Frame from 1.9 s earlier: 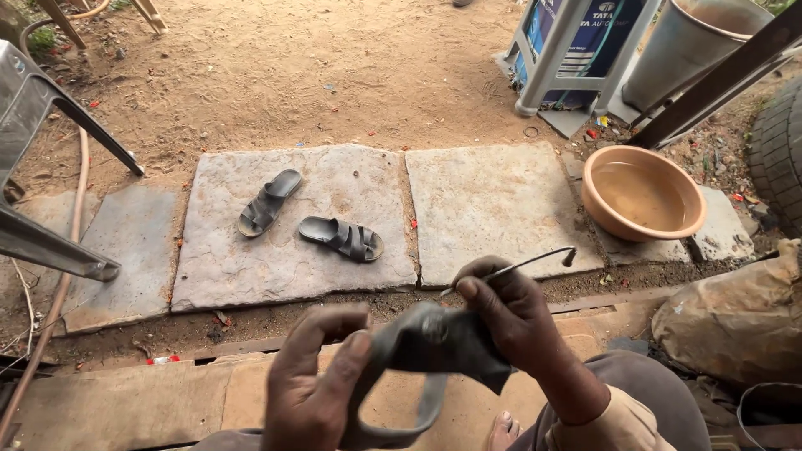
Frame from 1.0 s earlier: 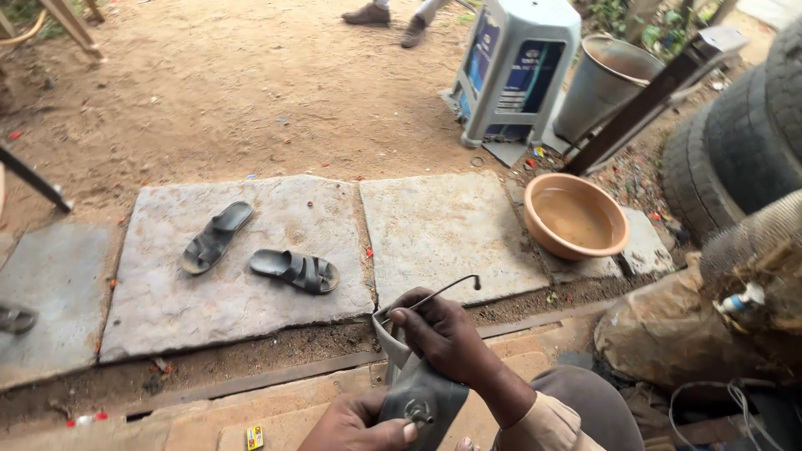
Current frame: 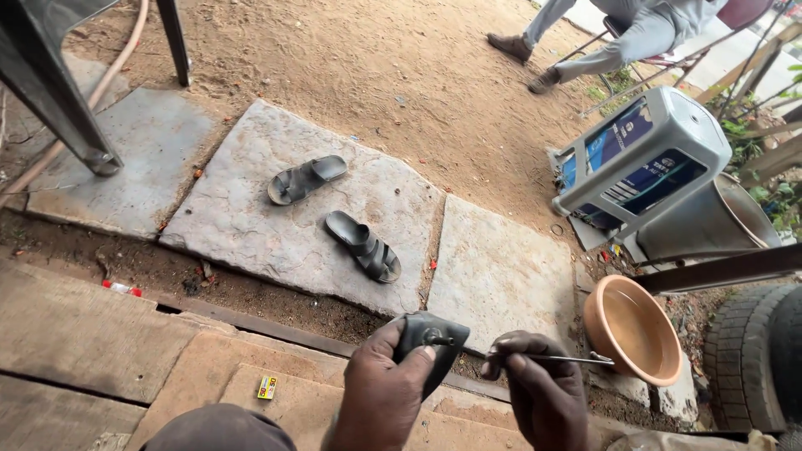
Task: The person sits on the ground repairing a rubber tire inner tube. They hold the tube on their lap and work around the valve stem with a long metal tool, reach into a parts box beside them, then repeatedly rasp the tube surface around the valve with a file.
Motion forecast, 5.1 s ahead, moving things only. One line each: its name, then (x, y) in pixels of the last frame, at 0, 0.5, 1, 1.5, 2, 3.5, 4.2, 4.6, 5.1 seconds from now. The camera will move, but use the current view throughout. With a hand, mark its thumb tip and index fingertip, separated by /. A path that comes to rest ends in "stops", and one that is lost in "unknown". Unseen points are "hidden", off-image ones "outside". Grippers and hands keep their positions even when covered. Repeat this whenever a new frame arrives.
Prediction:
black rubber inner tube: (432, 347) (408, 350) (446, 383) (464, 393) stops
long bent metal tool: (551, 358) (504, 378) (538, 403) (546, 404) (540, 391) (548, 407) (546, 404) (538, 399) (537, 404)
left hand: (430, 352)/(449, 334) (390, 363)/(399, 341) (427, 385)/(435, 355) (454, 395)/(463, 361) (460, 394)/(466, 360) (460, 395)/(466, 362) (456, 394)/(463, 360) (458, 394)/(463, 361) (463, 394)/(470, 362)
right hand: (517, 360)/(504, 344) (463, 376)/(464, 365) (472, 396)/(473, 384) (485, 392)/(483, 379) (480, 384)/(479, 378) (486, 390)/(482, 382) (484, 390)/(480, 382) (478, 389)/(474, 381) (480, 385)/(485, 382)

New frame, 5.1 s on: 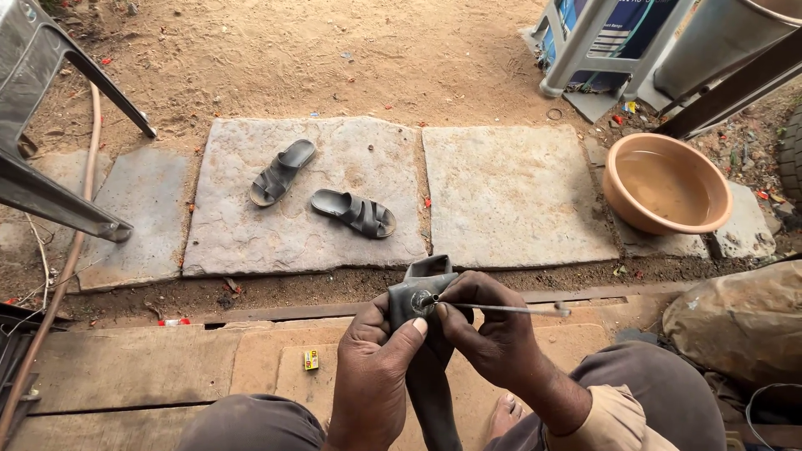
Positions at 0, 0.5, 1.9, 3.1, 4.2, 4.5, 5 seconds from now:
long bent metal tool: (501, 308) (499, 330) (508, 338) (529, 340) (523, 336) (515, 350) (496, 370)
right hand: (443, 309)/(446, 304) (442, 315)/(446, 312) (443, 319)/(447, 313) (456, 332)/(460, 324) (453, 324)/(456, 313) (444, 329)/(452, 315) (438, 327)/(444, 316)

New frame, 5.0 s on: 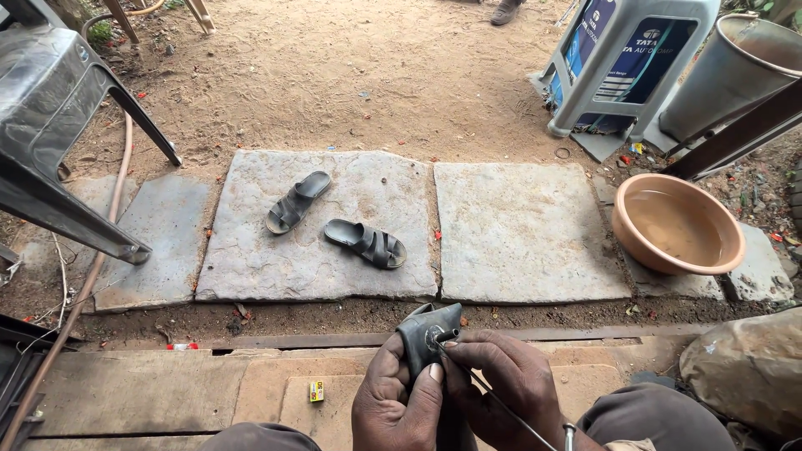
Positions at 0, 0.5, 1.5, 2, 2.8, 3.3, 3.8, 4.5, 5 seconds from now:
black rubber inner tube: (426, 342) (425, 339) (422, 334) (412, 331) (403, 336) stops
long bent metal tool: (508, 408) (497, 409) (498, 409) (514, 402) (518, 363) (521, 363) (518, 361) stops
left hand: (434, 369)/(427, 320) (432, 366)/(419, 323) (431, 362)/(421, 326) (435, 362)/(420, 329) (437, 369)/(420, 333) stops

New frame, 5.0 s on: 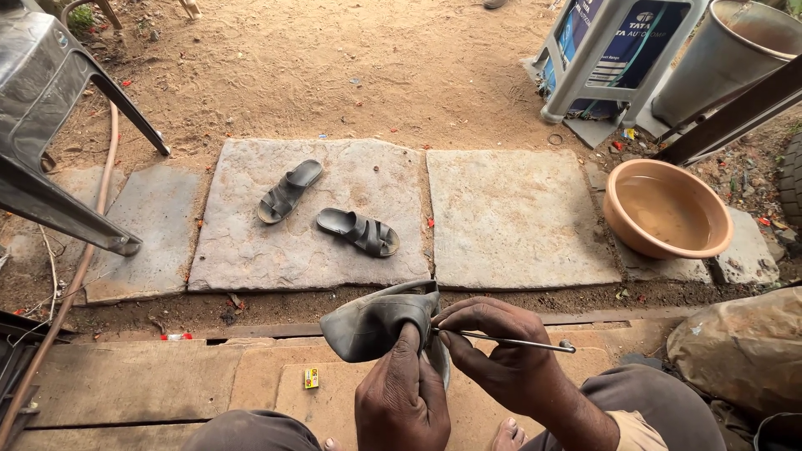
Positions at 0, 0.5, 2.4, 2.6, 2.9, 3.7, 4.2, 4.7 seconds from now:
black rubber inner tube: (387, 321) (387, 321) hidden (395, 326) (411, 337) (411, 344) (414, 344) (423, 348)
long bent metal tool: (506, 341) (507, 342) (496, 327) (494, 326) (494, 331) (491, 335) (495, 336) (506, 338)

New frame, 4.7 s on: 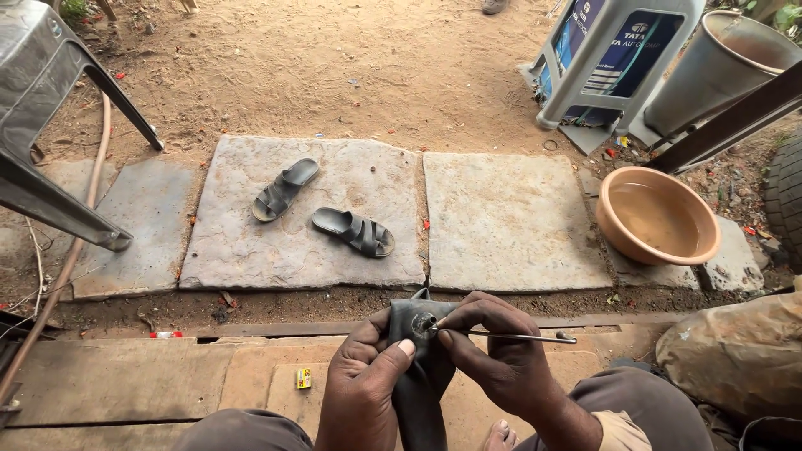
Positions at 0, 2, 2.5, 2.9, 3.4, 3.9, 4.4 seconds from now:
black rubber inner tube: (422, 343) (441, 354) (431, 340) (430, 340) (430, 342) (428, 339) (419, 360)
long bent metal tool: (505, 335) (570, 372) (526, 345) (521, 353) (522, 357) (523, 347) (642, 276)
left hand: (407, 345)/(416, 309) (423, 412)/(438, 357) (428, 351)/(424, 304) (427, 352)/(423, 309) (426, 352)/(420, 306) (422, 350)/(419, 308) (397, 375)/(407, 331)
right hand: (445, 337)/(443, 330) (484, 359)/(481, 345) (458, 338)/(457, 327) (453, 341)/(457, 330) (453, 346)/(455, 336) (458, 336)/(456, 326) (589, 251)/(580, 253)

